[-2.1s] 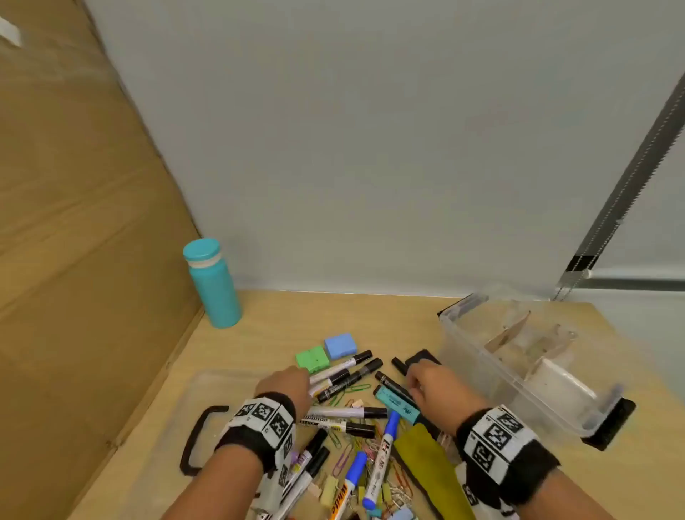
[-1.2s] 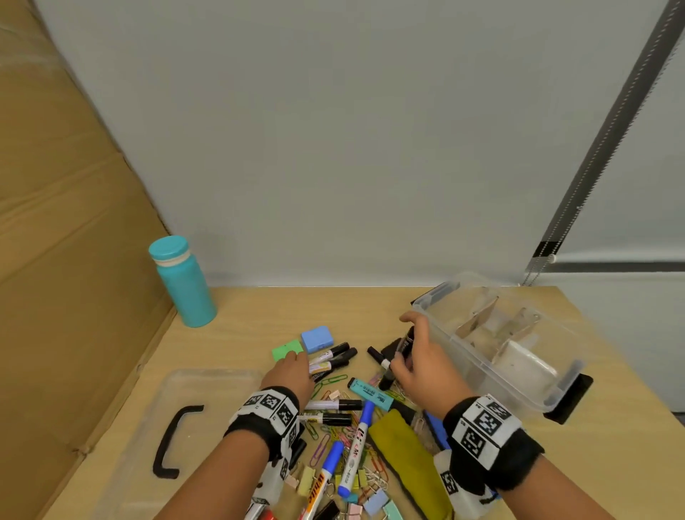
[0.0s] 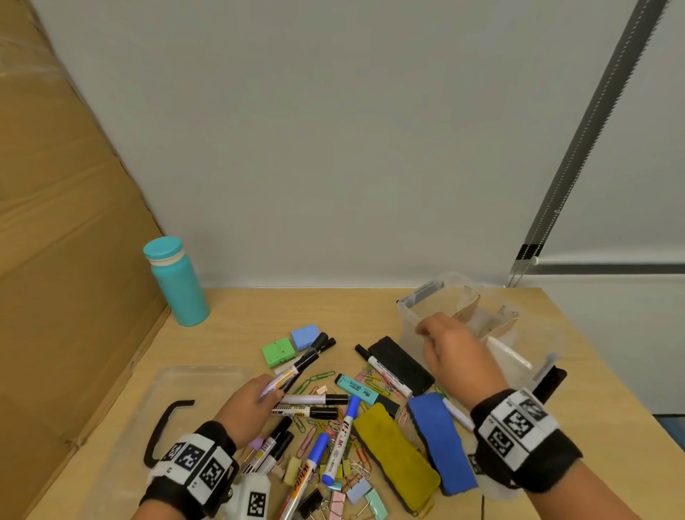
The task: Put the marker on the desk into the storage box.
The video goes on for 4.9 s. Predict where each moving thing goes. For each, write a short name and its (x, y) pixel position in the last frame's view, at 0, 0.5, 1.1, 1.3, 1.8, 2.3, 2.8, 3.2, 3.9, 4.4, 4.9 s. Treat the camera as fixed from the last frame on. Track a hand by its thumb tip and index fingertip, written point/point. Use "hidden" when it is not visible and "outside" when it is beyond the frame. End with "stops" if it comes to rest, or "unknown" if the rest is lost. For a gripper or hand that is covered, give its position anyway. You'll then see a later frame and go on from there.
teal highlighter: (362, 392) (351, 378) (466, 310) (458, 335) (458, 350) (459, 366) stops
black marker: (309, 362) (307, 366) (312, 360) (316, 364) (398, 357) (471, 313) (465, 343) hidden hidden hidden hidden
white marker with black cap and yellow label: (289, 374) (286, 380) (293, 372) (299, 373) (369, 378) (349, 359) (356, 364) (472, 314) hidden hidden hidden
slim white marker with black cap and red lettering: (383, 370) (383, 370) (383, 370) (383, 370) (383, 370) (383, 370) (383, 370) (383, 370) (383, 370) (400, 373) (382, 359)
slim white marker with black cap: (460, 415) (460, 415) (460, 415) (460, 415) (460, 415) (460, 415) (460, 415) (460, 415) (460, 415) (460, 415) (446, 399)
left hand: (280, 388)/(286, 388) (275, 399)/(282, 400) (285, 390)/(295, 389) (291, 392)/(303, 387) (366, 387)/(378, 386) (345, 378)/(361, 373) (352, 387)/(367, 357) (455, 335)/(465, 300) (464, 315)/(472, 301) (397, 391)/(409, 375) (394, 393)/(405, 377)
right hand: (425, 334)/(415, 328) (359, 387)/(363, 366) (470, 316)/(463, 303) (469, 337)/(454, 326) (413, 346)/(409, 324) (486, 291)/(495, 282) (504, 325)/(513, 315) (525, 355)/(552, 336) (526, 357)/(550, 335) (470, 380)/(462, 370) (454, 419)/(446, 394)

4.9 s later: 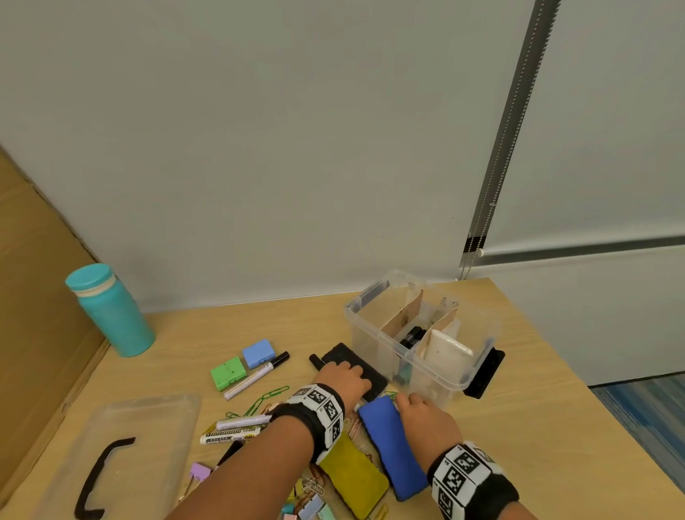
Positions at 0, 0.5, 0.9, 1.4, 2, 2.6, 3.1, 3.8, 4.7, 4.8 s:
white marker with black cap: (256, 375) (256, 375) (256, 375) (256, 375) (256, 375) (281, 358) (265, 374) (260, 404) (264, 389) (265, 386)
white marker with black cap: (246, 421) (246, 421) (246, 421) (246, 421) (246, 421) (246, 421) (246, 421) (246, 421) (218, 408) (220, 407)
white marker with blue cap: (281, 465) (281, 465) (281, 465) (281, 465) (281, 465) (281, 465) (281, 465) (285, 453) (401, 329) (403, 330)
slim white marker with black cap and red lettering: (326, 370) (330, 359) (290, 373) (296, 365) (408, 329) (409, 341) hidden hidden hidden hidden
slim white marker with black cap: (397, 400) (392, 365) (399, 353) (406, 343) hidden hidden hidden hidden hidden hidden
left hand: (347, 401)/(358, 383) (330, 361)/(337, 350) (285, 367)/(295, 352) (288, 373)/(293, 355) (416, 328)/(403, 337) (288, 361)/(291, 358) (241, 386)/(245, 376) (235, 422)/(237, 411) (236, 410)/(232, 410) (237, 407)/(233, 409)
right hand: (405, 420)/(397, 395) (392, 351)/(384, 329) (422, 315)/(417, 309) (456, 331)/(462, 312) (460, 348)/(486, 328) (463, 348)/(485, 327) (408, 362)/(403, 344) (296, 453)/(275, 444) (409, 331)/(398, 321) (407, 336)/(399, 326)

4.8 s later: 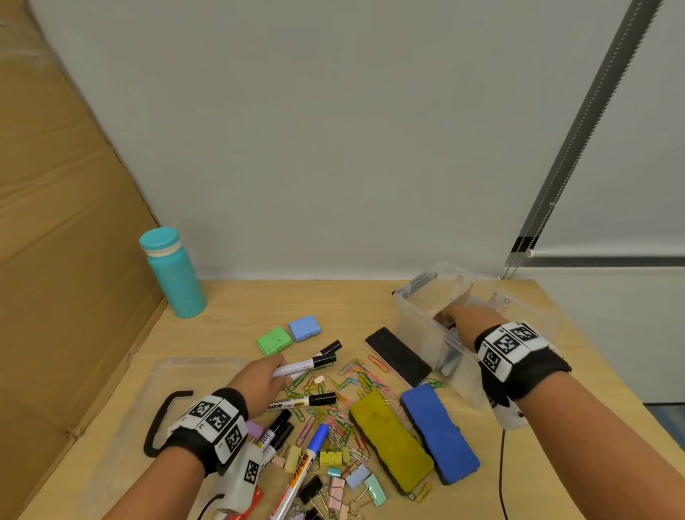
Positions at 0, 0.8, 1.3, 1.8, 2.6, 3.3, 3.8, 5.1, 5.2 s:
white marker with black cap: (315, 358) (403, 367) (472, 315) (469, 321) hidden hidden hidden hidden hidden
white marker with black cap: (304, 366) (394, 358) (372, 335) (428, 321) hidden hidden hidden hidden hidden
marker with blue cap and orange label: (301, 471) (301, 471) (301, 471) (301, 471) (301, 471) (301, 471) (285, 498) (409, 329) (448, 306)
white whiteboard marker with black cap: (271, 449) (271, 449) (271, 449) (271, 449) (271, 449) (271, 449) (272, 453) (289, 388) (294, 362)
red marker: (249, 504) (249, 504) (249, 504) (249, 504) (249, 504) (249, 504) (249, 504) (292, 441) (301, 413)
left hand: (290, 375)/(287, 375) (390, 370)/(389, 375) (361, 352)/(372, 353) (408, 342)/(417, 311) (474, 322)/(475, 326) (284, 438)/(283, 427) (275, 452)/(264, 447) (304, 401)/(291, 404) (309, 374)/(296, 380)
right hand: (458, 326)/(449, 316) (422, 352)/(405, 333) (492, 302)/(473, 300) (521, 339)/(540, 319) (521, 344)/(539, 323) (505, 350)/(516, 322) (314, 467)/(291, 458) (407, 336)/(404, 321) (444, 307)/(441, 290)

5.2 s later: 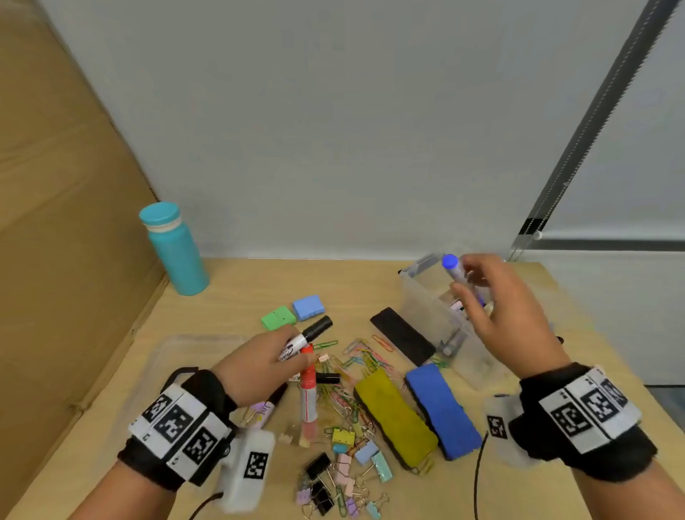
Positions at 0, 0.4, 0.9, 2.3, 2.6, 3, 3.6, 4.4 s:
marker with blue cap and orange label: (464, 285) (474, 304) (491, 315) hidden hidden hidden hidden hidden
white whiteboard marker with black cap: (301, 340) (324, 306) (328, 310) (350, 344) (355, 350) (471, 272) (485, 293) hidden
red marker: (308, 390) (347, 345) (356, 349) (450, 299) (462, 303) stops
left hand: (317, 352)/(303, 358) (338, 311)/(336, 314) (342, 317)/(340, 322) (347, 362)/(357, 335) (352, 366)/(356, 337) (475, 293)/(457, 270) (480, 289)/(468, 287) (310, 371)/(307, 362)
right hand: (456, 287)/(454, 269) (480, 294)/(457, 291) (488, 311)/(463, 298) (465, 302)/(460, 294) (521, 313)/(517, 295) (524, 332)/(531, 313) (526, 331)/(529, 312) (523, 336)/(525, 317)

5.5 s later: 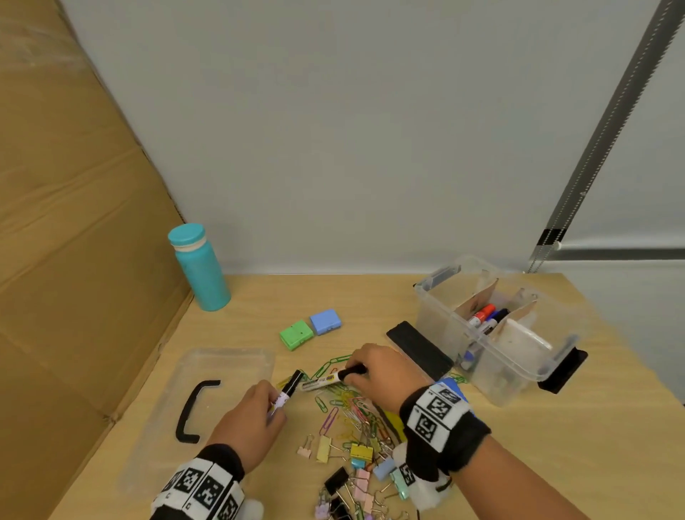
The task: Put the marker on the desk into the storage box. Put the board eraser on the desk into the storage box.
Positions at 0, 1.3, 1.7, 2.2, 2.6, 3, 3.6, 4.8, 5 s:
white marker with black cap and purple label: (283, 398) (328, 380) (432, 333) (477, 319) (508, 310) hidden hidden hidden hidden
yellow board eraser: (394, 422) (394, 422) (394, 422) (394, 422) (394, 422) (394, 422) (416, 437) (342, 381) (338, 377)
blue board eraser: (453, 390) (453, 390) (453, 390) (453, 390) (453, 390) (453, 390) (447, 405) (468, 404) (463, 407)
left hand: (286, 406)/(280, 404) (327, 390)/(329, 391) (430, 344)/(434, 323) (497, 315)/(484, 317) (497, 326)/(504, 308) (375, 383)/(380, 360) (391, 422)/(415, 387) (373, 405)/(363, 379) (359, 399)/(359, 390)
right hand: (345, 373)/(345, 367) (524, 296)/(524, 296) (542, 344)/(564, 325) (543, 347)/(562, 324) (543, 348)/(561, 325) (547, 347)/(559, 328) (436, 415)/(437, 379) (460, 373)/(433, 368) (449, 362)/(422, 369)

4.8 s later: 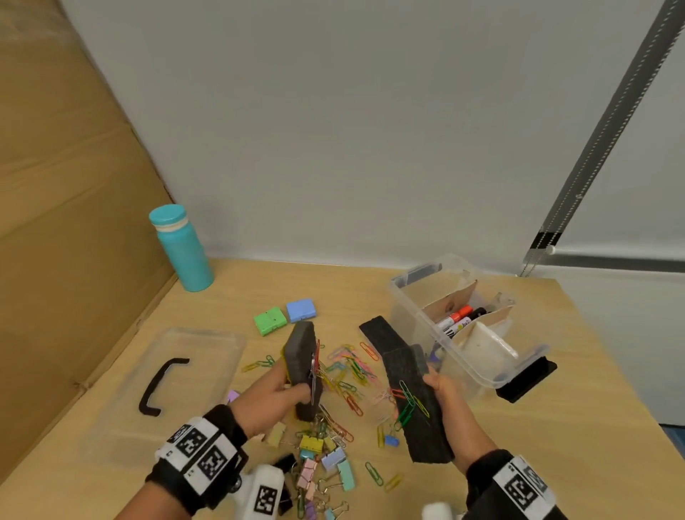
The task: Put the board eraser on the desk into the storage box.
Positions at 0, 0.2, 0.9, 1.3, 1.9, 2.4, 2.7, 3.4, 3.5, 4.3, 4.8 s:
yellow board eraser: (302, 370) (298, 366) (291, 341) (295, 341) (301, 351) (306, 353) (301, 343) (294, 353) (298, 354) (274, 341) (282, 348)
blue board eraser: (417, 403) (410, 405) (315, 373) (333, 396) (328, 388) (342, 386) (326, 398) (351, 369) (343, 368) (311, 352) (318, 361)
left hand: (318, 395)/(319, 369) (307, 388)/(313, 379) (295, 348)/(317, 345) (297, 346)/(321, 335) (303, 357)/(330, 351) (308, 359)/(324, 357) (304, 349)/(322, 347) (307, 369)/(322, 357) (317, 373)/(330, 355) (306, 351)/(321, 342) (315, 363)/(326, 353)
right hand: (411, 371)/(390, 364) (399, 359)/(376, 364) (290, 393)/(303, 335) (309, 420)/(321, 357) (307, 412)/(318, 341) (319, 413)/(327, 346) (309, 424)/(313, 357) (358, 323)/(353, 321) (352, 321)/(345, 324) (339, 358)/(334, 358) (343, 360)/(341, 361)

